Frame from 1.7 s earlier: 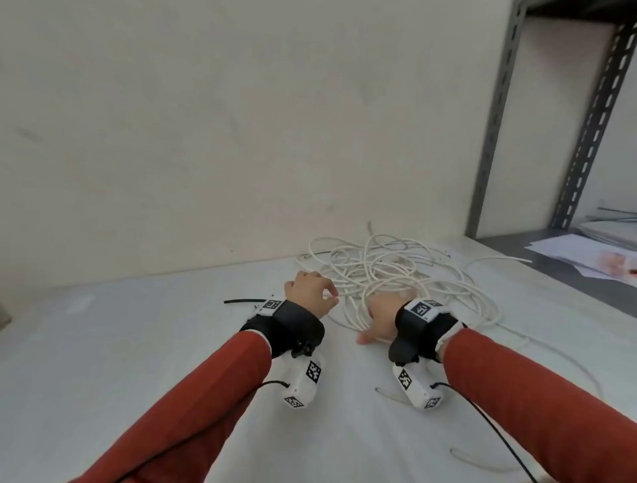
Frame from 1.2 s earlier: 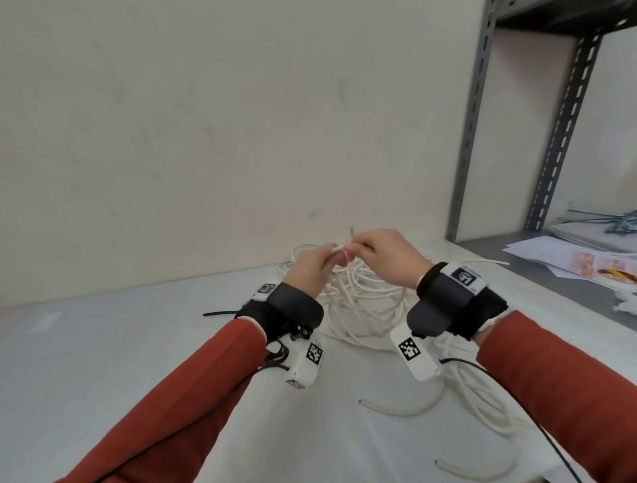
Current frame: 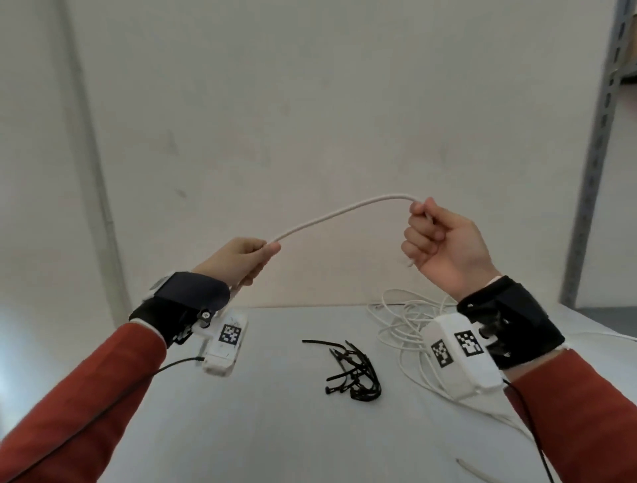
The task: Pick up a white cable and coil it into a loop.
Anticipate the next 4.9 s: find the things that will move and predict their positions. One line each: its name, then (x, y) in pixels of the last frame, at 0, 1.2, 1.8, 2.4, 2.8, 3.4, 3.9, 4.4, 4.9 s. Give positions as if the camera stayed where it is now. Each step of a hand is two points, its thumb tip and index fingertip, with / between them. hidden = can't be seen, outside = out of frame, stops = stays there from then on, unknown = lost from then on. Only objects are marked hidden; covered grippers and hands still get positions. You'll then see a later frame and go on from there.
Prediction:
white cable: (289, 233) (304, 316) (308, 257) (359, 252) (342, 264) (319, 283) (315, 294) (317, 294) (385, 243)
left hand: (280, 245)/(260, 263) (281, 308)/(273, 315) (279, 259)/(278, 278) (270, 293)/(269, 294) (305, 295)/(302, 294) (294, 261)/(316, 274) (302, 263)/(300, 285) (309, 253)/(311, 276) (287, 291)/(303, 293)
right hand: (424, 200)/(420, 211) (340, 298)/(337, 299) (345, 237)/(358, 276) (435, 201)/(428, 202) (331, 271)/(332, 280) (343, 242)/(345, 284) (332, 258)/(328, 293) (331, 252)/(331, 281) (420, 223)/(410, 235)

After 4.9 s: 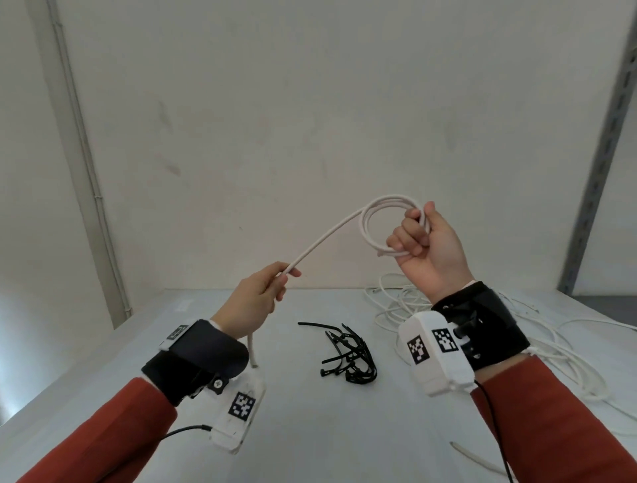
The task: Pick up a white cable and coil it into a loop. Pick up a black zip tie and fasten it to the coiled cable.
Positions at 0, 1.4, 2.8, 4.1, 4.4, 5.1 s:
white cable: (388, 224) (324, 292) (337, 309) (280, 329) (281, 330) (272, 330)
curved black zip tie: hidden hidden hidden (331, 319) (312, 347) (296, 384)
left hand: (284, 272)/(300, 275) (301, 271)/(318, 270) (316, 291)/(327, 308) (258, 312)/(266, 327) (258, 314)/(266, 329) (249, 315)/(257, 329)
right hand: (426, 203)/(415, 215) (343, 251)/(337, 297) (355, 286)/(355, 294) (335, 302)/(337, 304) (322, 323)/(325, 319) (299, 396)/(313, 384)

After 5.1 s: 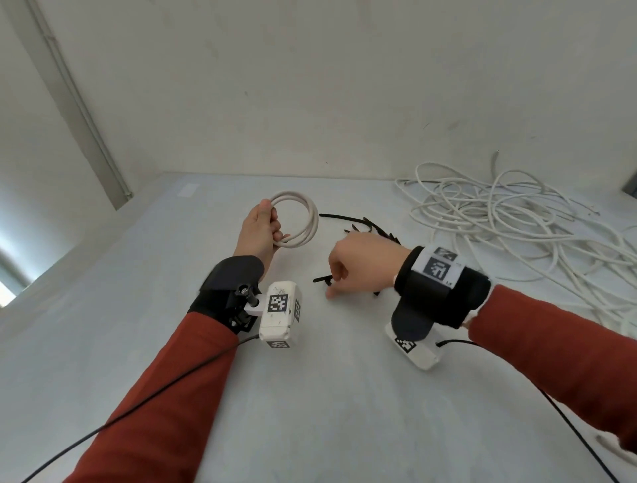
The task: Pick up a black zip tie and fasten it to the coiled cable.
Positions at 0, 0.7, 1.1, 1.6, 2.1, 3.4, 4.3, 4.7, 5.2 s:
white cable: (294, 219) (303, 224) (333, 215) (360, 235) (373, 243) (377, 238) (373, 242) (333, 203) (317, 201)
black zip tie: hidden (394, 195) (341, 202) (364, 185) (372, 183) (365, 186) (371, 192) (350, 167) (341, 176)
curved black zip tie: (326, 279) (349, 282) stops
left hand: (266, 202)/(276, 218) (276, 198)/(286, 218) (307, 184)/(315, 207) (355, 207)/(354, 226) (362, 201)/(374, 224) (361, 185)/(376, 219) (367, 191)/(355, 212) (347, 176)/(337, 177) (328, 171)/(329, 174)
right hand: (326, 290)/(342, 279) (385, 187)/(387, 192) (354, 211)/(359, 210) (357, 191)/(358, 191) (367, 188)/(370, 180) (379, 178)/(368, 173) (369, 185)/(394, 156) (373, 166)/(354, 212) (343, 193)/(340, 217)

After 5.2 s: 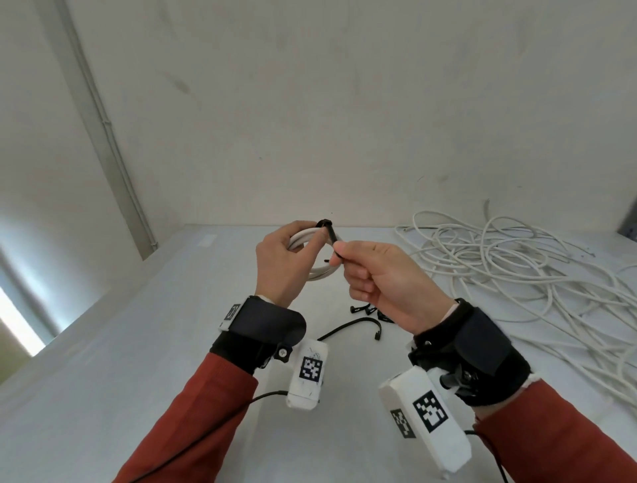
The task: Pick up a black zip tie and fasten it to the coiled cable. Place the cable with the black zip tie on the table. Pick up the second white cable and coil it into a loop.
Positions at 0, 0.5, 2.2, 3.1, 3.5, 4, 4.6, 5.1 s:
white cable: (314, 253) (307, 256) (208, 228) (211, 232) stops
white cable: hidden hidden hidden hidden hidden (472, 253) (467, 73) (383, 6)
black zip tie: (330, 234) (313, 240) (207, 213) stops
left hand: (325, 226)/(326, 229) (304, 227)/(313, 231) (203, 236)/(190, 236) (324, 237)/(328, 240) (436, 270)/(447, 260) (468, 251)/(460, 263) (431, 71)/(442, 91) (337, 21)/(354, 29)
right hand: (337, 245)/(333, 266) (318, 261)/(315, 283) (218, 232)/(222, 240) (363, 240)/(368, 226) (460, 310)/(474, 301) (469, 279)/(483, 250) (526, 208)/(513, 220) (445, 207)/(444, 228)

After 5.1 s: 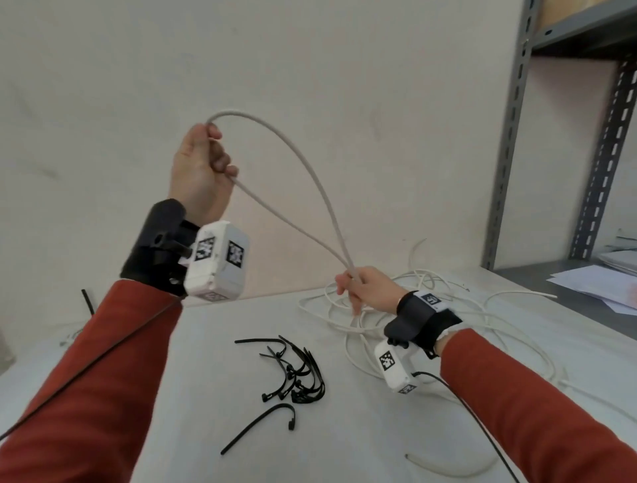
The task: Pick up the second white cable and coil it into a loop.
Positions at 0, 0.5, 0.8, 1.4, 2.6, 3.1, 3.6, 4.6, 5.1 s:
white cable: (244, 116) (93, 136) (24, 146) (139, 211) (237, 335) (172, 281) (250, 188) (230, 256) (207, 272)
left hand: (202, 128)/(216, 136) (24, 143)/(42, 158) outside (37, 211)/(59, 221) (134, 338)/(165, 333) (66, 262)/(87, 262) (126, 257)/(149, 240) (176, 305)/(190, 288) (162, 253)/(186, 238)
right hand: (337, 274)/(339, 294) (278, 232)/(274, 251) (237, 251)/(235, 274) (307, 199)/(284, 192) (267, 221)/(263, 223) (237, 271)/(246, 307) (308, 182)/(302, 201) (208, 257)/(213, 268) (214, 239)/(235, 287)

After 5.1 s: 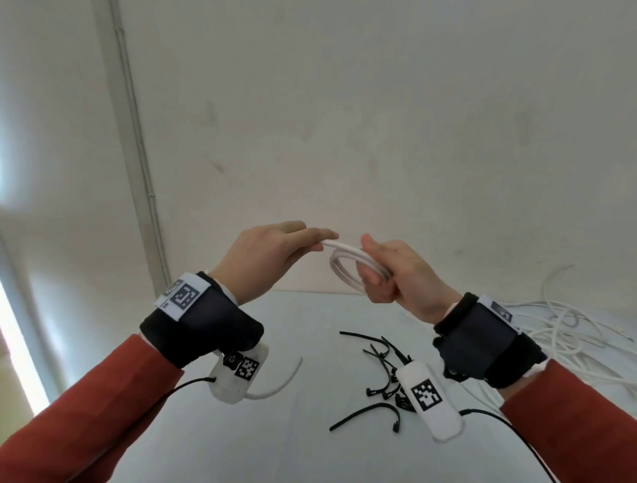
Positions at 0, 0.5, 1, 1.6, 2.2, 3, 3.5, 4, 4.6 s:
white cable: (353, 263) (439, 213) (457, 223) (404, 288) (368, 274) (356, 298) (366, 309) (338, 251) (351, 276)
left hand: (320, 241)/(335, 231) (297, 276)/(312, 257) (300, 331)/(345, 314) (283, 278)/(317, 280) (331, 254)/(353, 265) (341, 260)/(344, 288) (366, 264)/(367, 295) (296, 234)/(315, 253) (314, 260)/(332, 273)
right hand: (364, 234)/(378, 281) (488, 187)/(480, 214) (457, 202)/(448, 214) (395, 293)/(405, 317) (394, 237)/(396, 284) (378, 248)/(365, 276) (384, 244)/(379, 244) (373, 290)/(362, 295) (370, 286)/(362, 275)

